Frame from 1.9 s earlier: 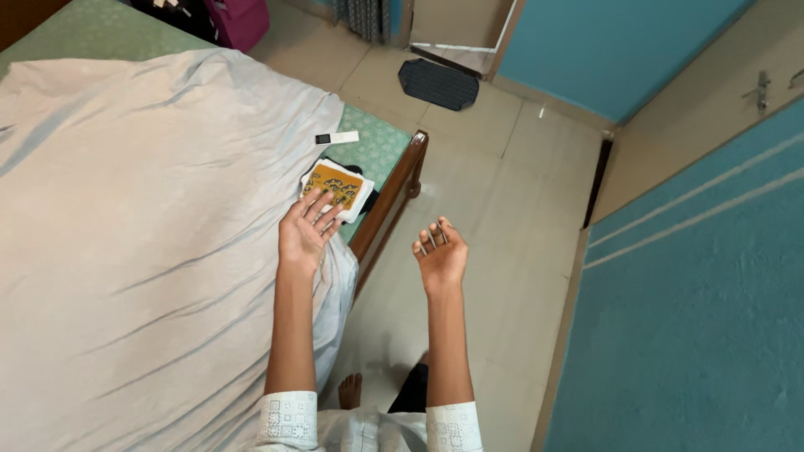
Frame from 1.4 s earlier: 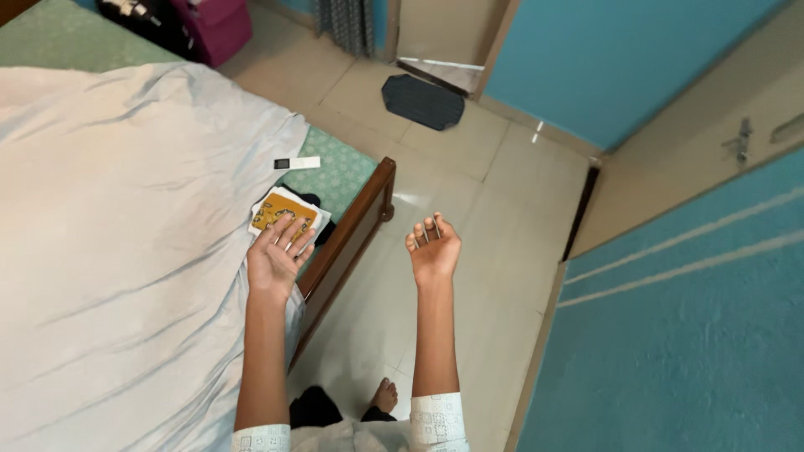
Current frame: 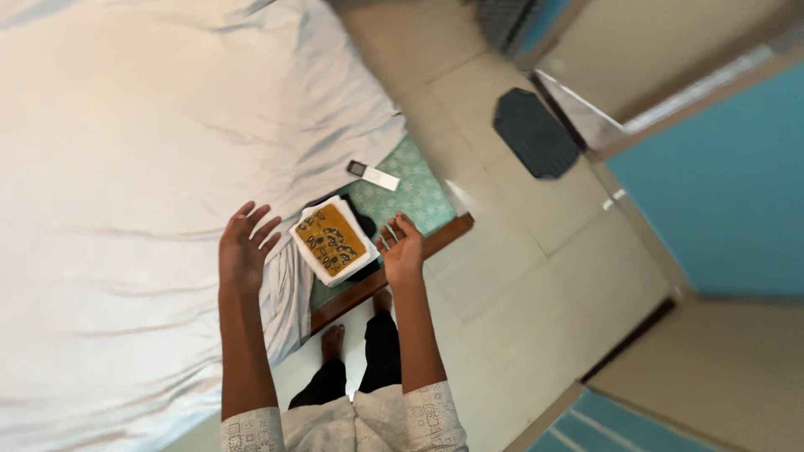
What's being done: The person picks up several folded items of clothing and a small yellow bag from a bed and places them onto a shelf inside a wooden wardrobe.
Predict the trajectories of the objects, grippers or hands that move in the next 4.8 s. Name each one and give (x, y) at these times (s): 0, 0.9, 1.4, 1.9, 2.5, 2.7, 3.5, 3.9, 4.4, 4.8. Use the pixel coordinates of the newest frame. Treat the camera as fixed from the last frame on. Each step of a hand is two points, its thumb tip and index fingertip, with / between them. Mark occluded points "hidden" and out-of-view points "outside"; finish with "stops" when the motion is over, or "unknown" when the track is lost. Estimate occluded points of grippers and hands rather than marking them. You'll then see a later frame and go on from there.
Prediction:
yellow floral folded cloth: (330, 240) (323, 223) (321, 240) (292, 290) outside outside outside hidden hidden hidden
left hand: (242, 215)/(252, 203) (316, 238)/(300, 232) (312, 247)/(309, 250) (277, 301)/(263, 300) outside outside unknown
right hand: (400, 217)/(399, 214) (339, 222)/(345, 211) (334, 234)/(336, 234) (306, 269)/(301, 272) outside outside outside unknown

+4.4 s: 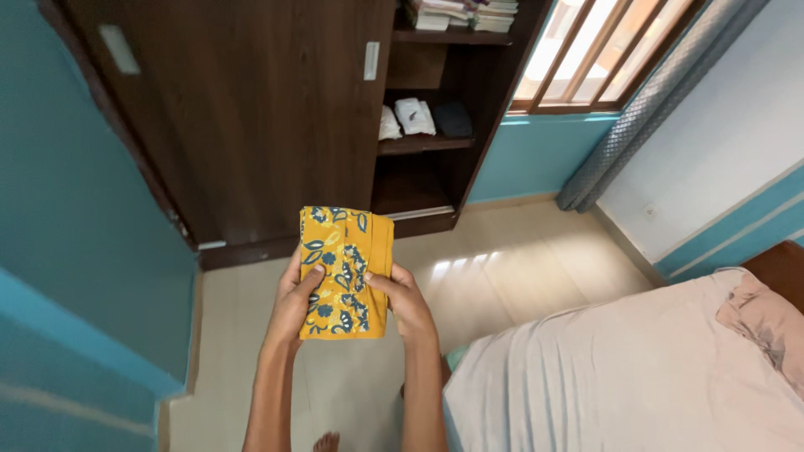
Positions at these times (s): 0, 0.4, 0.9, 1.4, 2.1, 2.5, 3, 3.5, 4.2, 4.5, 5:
yellow floral folded cloth: (344, 272) (378, 181) (414, 128) (446, 97) (460, 107) (465, 106) (466, 99) (458, 98) (458, 98) (458, 98) hidden
left hand: (323, 266)/(315, 235) (357, 167)/(349, 144) (402, 124)/(391, 106) (435, 96)/(427, 84) (453, 108)/(451, 106) (461, 118)/(454, 109) (457, 124)/(443, 111) (463, 134)/(449, 124) (516, 83)/(515, 78) (549, 106)/(555, 103) (605, 227)/(618, 231)
right hand: (367, 276)/(361, 264) (393, 189)/(389, 179) (427, 129)/(425, 129) (454, 100)/(453, 100) (465, 116)/(465, 116) (476, 118)/(473, 110) (471, 107)/(483, 105) (479, 116)/(480, 116) (553, 103)/(550, 106) (586, 142)/(587, 145) (613, 310)/(617, 315)

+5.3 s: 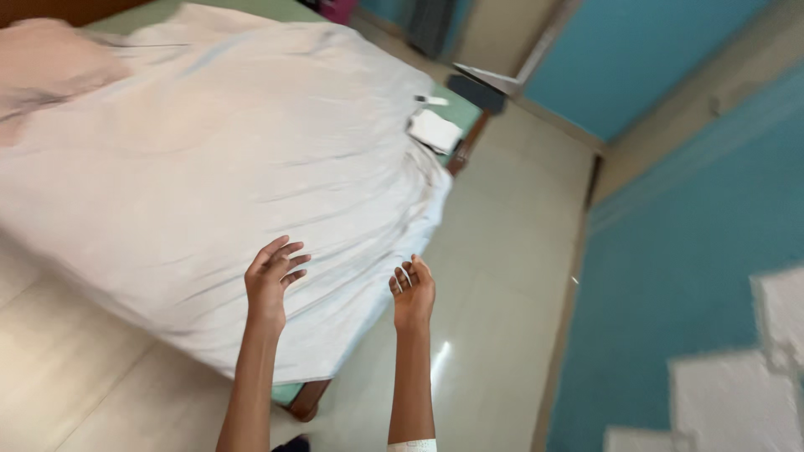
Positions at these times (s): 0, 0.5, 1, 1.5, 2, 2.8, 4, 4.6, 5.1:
plain white folded garment: (435, 131) (435, 131) (435, 131) (435, 131) (435, 131) (435, 131) (430, 106) (448, 91) (498, 89)
left hand: (283, 260)/(287, 242) (411, 208)/(416, 197) (466, 154)/(467, 146) (517, 75)/(516, 68) (513, 22)/(512, 18) (455, 52)/(448, 47) (429, 104)/(421, 110) (452, 65)/(435, 69) (532, 57)/(500, 72)
right hand: (415, 264)/(412, 259) (519, 252)/(514, 249) (565, 192)/(561, 190) (619, 92)/(613, 90) (582, 27)/(576, 28) (499, 53)/(495, 57) (441, 90)/(441, 93) (456, 77)/(446, 92) (501, 63)/(473, 85)

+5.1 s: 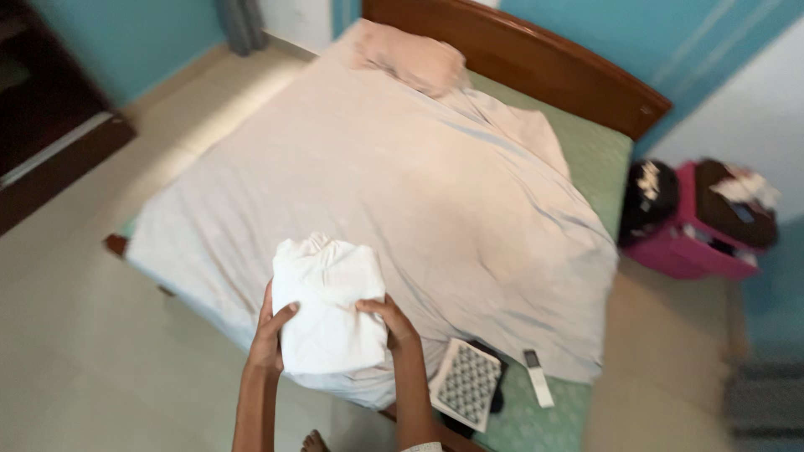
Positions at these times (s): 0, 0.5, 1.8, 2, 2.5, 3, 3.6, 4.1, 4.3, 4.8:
plain white folded garment: (329, 305) (174, 351) outside outside outside outside outside outside outside outside
left hand: (299, 303)/(290, 269) (124, 383)/(71, 336) outside outside outside outside outside outside outside outside
right hand: (360, 302)/(356, 286) (221, 317)/(227, 309) outside outside outside outside outside outside outside outside

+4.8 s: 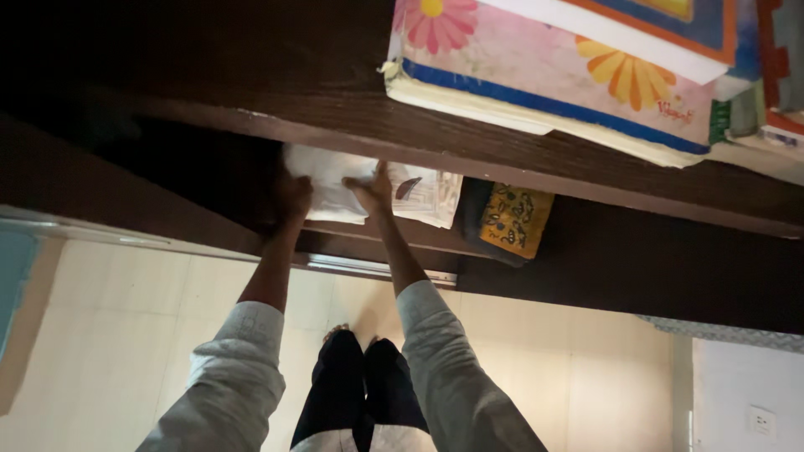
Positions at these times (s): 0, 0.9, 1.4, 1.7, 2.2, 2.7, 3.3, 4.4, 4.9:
left hand: (305, 170)/(271, 153) (283, 248)/(259, 227) outside outside unknown
right hand: (341, 181)/(385, 152) (373, 219)/(376, 206) (187, 305)/(181, 289) outside unknown

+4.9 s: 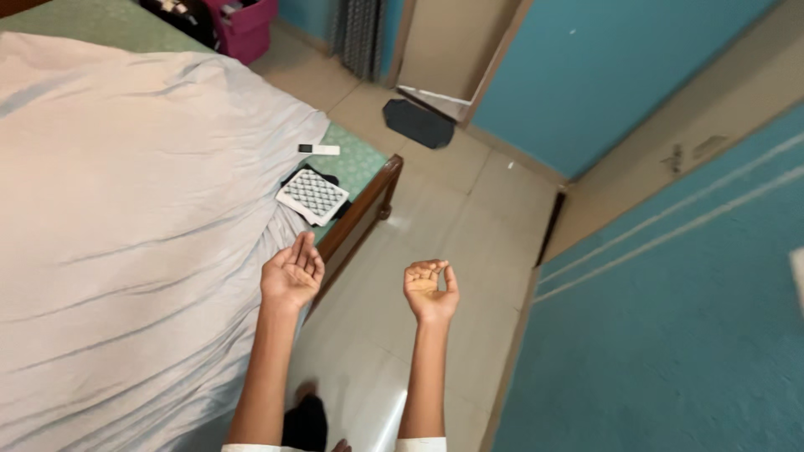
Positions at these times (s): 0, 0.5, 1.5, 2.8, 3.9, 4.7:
green-and-white lattice cloth bundle: (313, 196) (313, 196) (316, 194) (289, 171) (269, 305) outside
left hand: (290, 249)/(302, 236) (283, 207)/(289, 196) (309, 204)/(297, 215) (283, 193)/(284, 197) (276, 315)/(234, 338) outside
right hand: (450, 266)/(446, 266) (423, 201)/(420, 197) (333, 193)/(341, 188) (300, 161)/(292, 159) (261, 296)/(239, 306) outside

